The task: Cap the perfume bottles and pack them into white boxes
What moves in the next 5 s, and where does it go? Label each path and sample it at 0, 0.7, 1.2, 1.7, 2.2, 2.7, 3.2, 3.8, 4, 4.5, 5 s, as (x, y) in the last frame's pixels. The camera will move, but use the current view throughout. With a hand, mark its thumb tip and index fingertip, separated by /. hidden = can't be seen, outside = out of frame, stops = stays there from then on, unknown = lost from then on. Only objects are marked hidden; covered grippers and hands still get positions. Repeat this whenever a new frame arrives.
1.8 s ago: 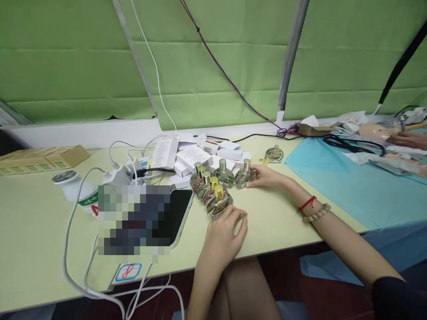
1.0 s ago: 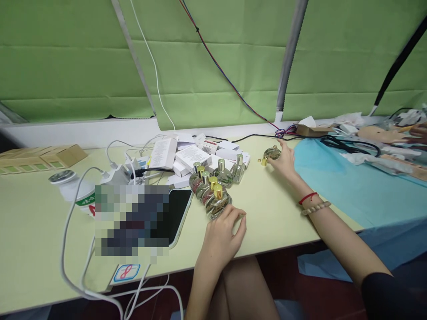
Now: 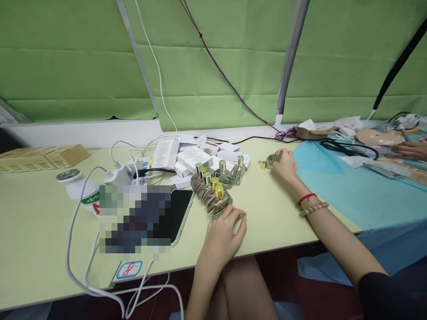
round glass perfume bottle: (273, 159) (273, 159) (270, 166) (259, 175) (258, 175) (254, 176) stops
right hand: (277, 164)/(276, 154) (270, 163)/(272, 155) (267, 159)/(270, 160) (271, 150)/(265, 154) (263, 154)/(257, 159) (252, 157)/(246, 165) (267, 166)/(257, 161) (263, 169)/(259, 166) (264, 169)/(260, 167) (261, 167)/(257, 166) (257, 162)/(253, 159)

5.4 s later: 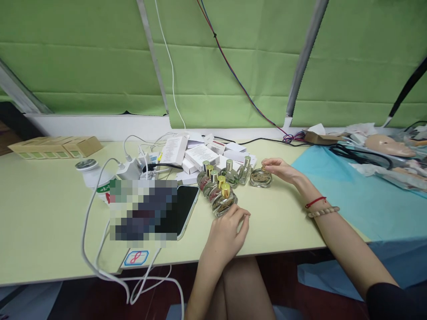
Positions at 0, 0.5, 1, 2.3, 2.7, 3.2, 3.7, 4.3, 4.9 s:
right hand: (264, 168)/(263, 166) (264, 169)/(264, 167) (264, 166)/(261, 164) (261, 169)/(260, 166) (266, 152)/(256, 153) (266, 152)/(258, 154) (260, 159)/(256, 166) (258, 159)/(256, 172) (250, 173)/(252, 155)

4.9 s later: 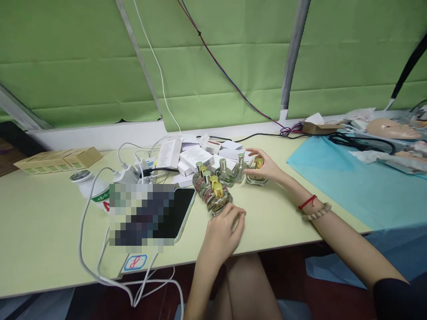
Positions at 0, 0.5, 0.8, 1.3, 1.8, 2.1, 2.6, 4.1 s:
glass perfume bottle with pale gold cap: (240, 170) (239, 169) (241, 172) (241, 178) (234, 187) (234, 187) (235, 186) (245, 180)
round glass perfume bottle: (256, 175) (252, 177) (247, 180) (247, 186) (240, 195) (239, 196) (241, 193) (250, 188)
gold perfume cap: (259, 163) (256, 166) (252, 167) (252, 172) (245, 179) (245, 180) (246, 177) (255, 176)
right hand: (245, 171)/(246, 152) (240, 177)/(240, 162) (237, 177)/(238, 168) (238, 180)/(235, 170) (231, 190)/(219, 172) (231, 189)/(219, 170) (232, 186)/(228, 166) (240, 178)/(242, 178)

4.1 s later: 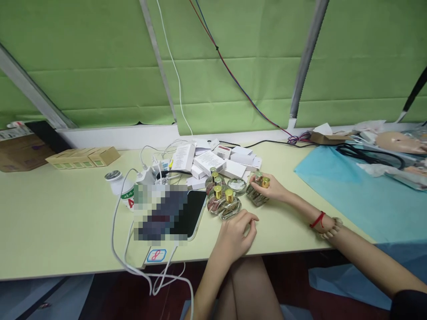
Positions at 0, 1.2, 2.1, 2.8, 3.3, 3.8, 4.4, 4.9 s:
glass perfume bottle with pale gold cap: (255, 186) (279, 160) stops
round glass perfume bottle: (260, 194) (282, 166) stops
gold perfume cap: (266, 182) (287, 157) (287, 157) (287, 157) hidden hidden hidden hidden
glass perfume bottle with silver cap: (237, 185) hidden (256, 192) (268, 179) (280, 161) (290, 168) (290, 168) hidden
pair of gold-capped perfume bottles: (224, 205) (230, 203) (238, 195) (267, 188) (284, 169) (279, 161) stops
bunch of three glass perfume bottles: (215, 185) (215, 185) (215, 185) (215, 185) (215, 185) (219, 189) (279, 194) (290, 172)
left hand: (251, 222)/(258, 224) (241, 210)/(237, 200) (250, 202)/(237, 189) (279, 199)/(263, 174) (283, 187)/(277, 170) (208, 179)/(213, 177) (291, 194)/(276, 181) (305, 178)/(278, 162)
right hand: (251, 184)/(252, 183) (236, 201)/(230, 186) (250, 190)/(251, 187) (265, 180)/(262, 161) (279, 170)/(287, 156) (215, 210)/(214, 171) (281, 205)/(281, 177) (290, 188)/(286, 163)

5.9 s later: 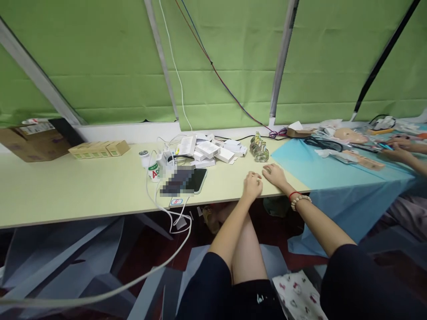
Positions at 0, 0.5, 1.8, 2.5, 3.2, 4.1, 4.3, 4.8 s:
left hand: (257, 181)/(258, 178) (235, 187)/(232, 194) (230, 156)/(233, 151) (234, 156)/(229, 145) (223, 147)/(226, 147) unknown
right hand: (263, 171)/(264, 168) (264, 176)/(267, 183) (225, 154)/(224, 152) (235, 144)/(238, 145) (235, 143)/(229, 148) (232, 143)/(231, 142) (230, 145)/(232, 142) (227, 148)/(229, 145)

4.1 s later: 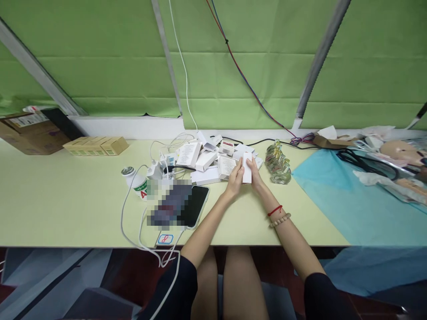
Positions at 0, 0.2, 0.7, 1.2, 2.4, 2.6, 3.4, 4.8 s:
small white carton: (247, 168) (247, 168) (246, 168) (249, 167) (249, 166) (249, 167) hidden (260, 163)
white carton with printed text: (227, 166) (227, 166) (227, 166) (227, 166) (227, 166) (227, 166) (229, 167) (251, 177)
right hand: (247, 159)/(245, 154) (244, 163)/(246, 155) (240, 167)/(242, 160) (245, 164)/(245, 157) (250, 159)/(250, 153) (249, 160)/(250, 153) unknown

